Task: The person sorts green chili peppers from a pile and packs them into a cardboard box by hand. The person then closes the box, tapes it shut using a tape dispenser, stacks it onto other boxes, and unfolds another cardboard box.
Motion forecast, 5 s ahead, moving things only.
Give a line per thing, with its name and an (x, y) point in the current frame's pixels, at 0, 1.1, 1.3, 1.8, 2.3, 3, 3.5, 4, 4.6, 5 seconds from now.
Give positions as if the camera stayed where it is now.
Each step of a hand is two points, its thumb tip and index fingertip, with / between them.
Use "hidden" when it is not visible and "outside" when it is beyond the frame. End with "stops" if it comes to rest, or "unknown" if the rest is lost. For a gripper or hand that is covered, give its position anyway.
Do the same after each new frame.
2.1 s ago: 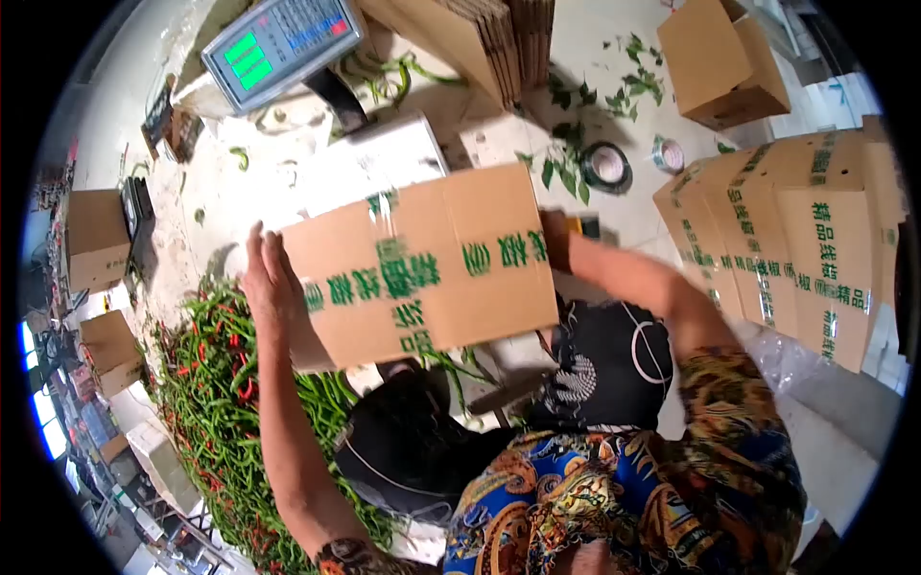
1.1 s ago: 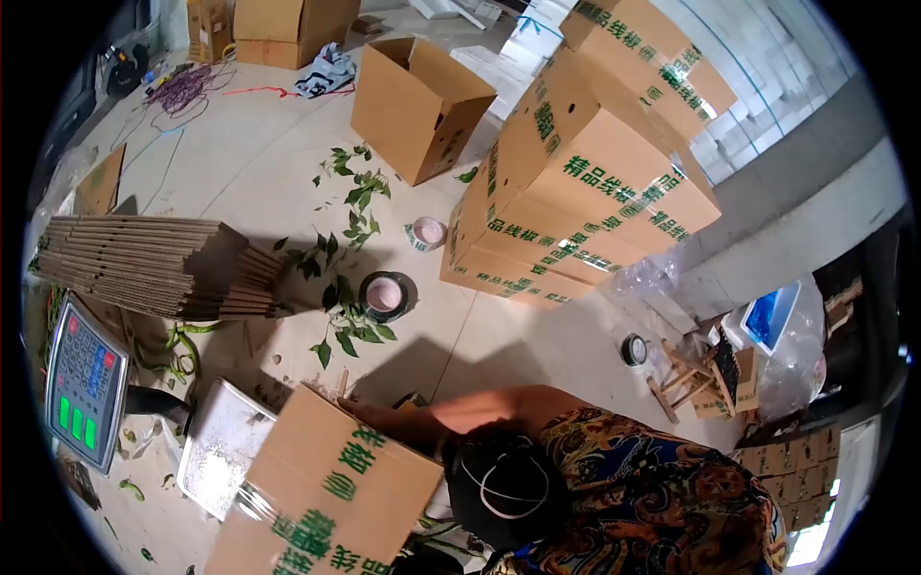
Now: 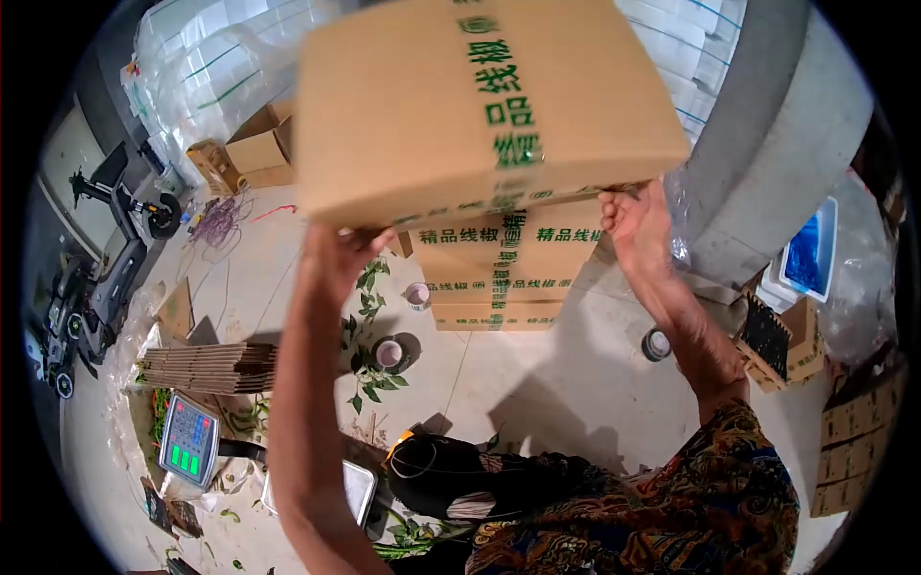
sealed cardboard box with green-printed tape: (486, 112) (438, 195) stops
plain foldable cardboard box: hidden hidden hidden hidden hidden (211, 351) (215, 344) (289, 353) (246, 327) (227, 442)
left hand: (327, 189)/(360, 197) (350, 436)/(355, 422) (336, 509)/(341, 497) (355, 558)/(352, 542) (367, 563)/(343, 543) (356, 567)/(328, 542) (348, 570)/(325, 542) (369, 574)/(342, 554) (376, 559)/(356, 551) outside/(255, 569)
right hand: (655, 172)/(616, 176) (442, 333)/(442, 331) (332, 351)/(337, 347) (241, 343)/(250, 341) (260, 315)/(251, 308) (226, 344)/(232, 336) (235, 327)/(233, 319) (313, 339)/(313, 328) (300, 300)/(299, 282) (376, 450)/(344, 410)

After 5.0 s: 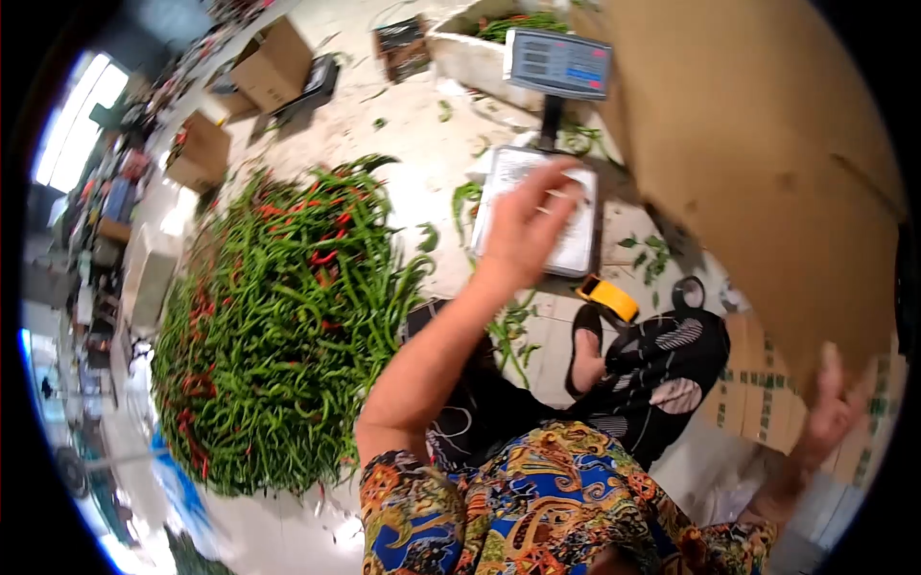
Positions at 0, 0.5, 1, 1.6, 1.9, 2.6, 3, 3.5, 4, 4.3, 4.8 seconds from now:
plain foldable cardboard box: (755, 172) (581, 196) (570, 172) (532, 171) (568, 175) (572, 187) (586, 162) (583, 172) (568, 195) (571, 188) (564, 171)
left hand: (575, 196)/(571, 166) (547, 82)/(502, 87) (528, 58)/(482, 54) (394, 96)/(379, 64) (433, 120)/(417, 120) (473, 165)/(468, 122) (485, 145)/(474, 115) (511, 138)/(503, 107) (477, 145)/(479, 133) (464, 180)/(447, 149) (482, 142)/(468, 134)
right hand: (833, 363)/(845, 334) (653, 310)/(661, 297) (631, 270)/(634, 238) (649, 205)/(661, 215) (645, 126)/(659, 135) (612, 112)/(624, 110) (670, 96)/(664, 87) (610, 175)/(609, 158) (534, 219)/(512, 183) (532, 214)/(513, 179) (607, 156)/(623, 123)

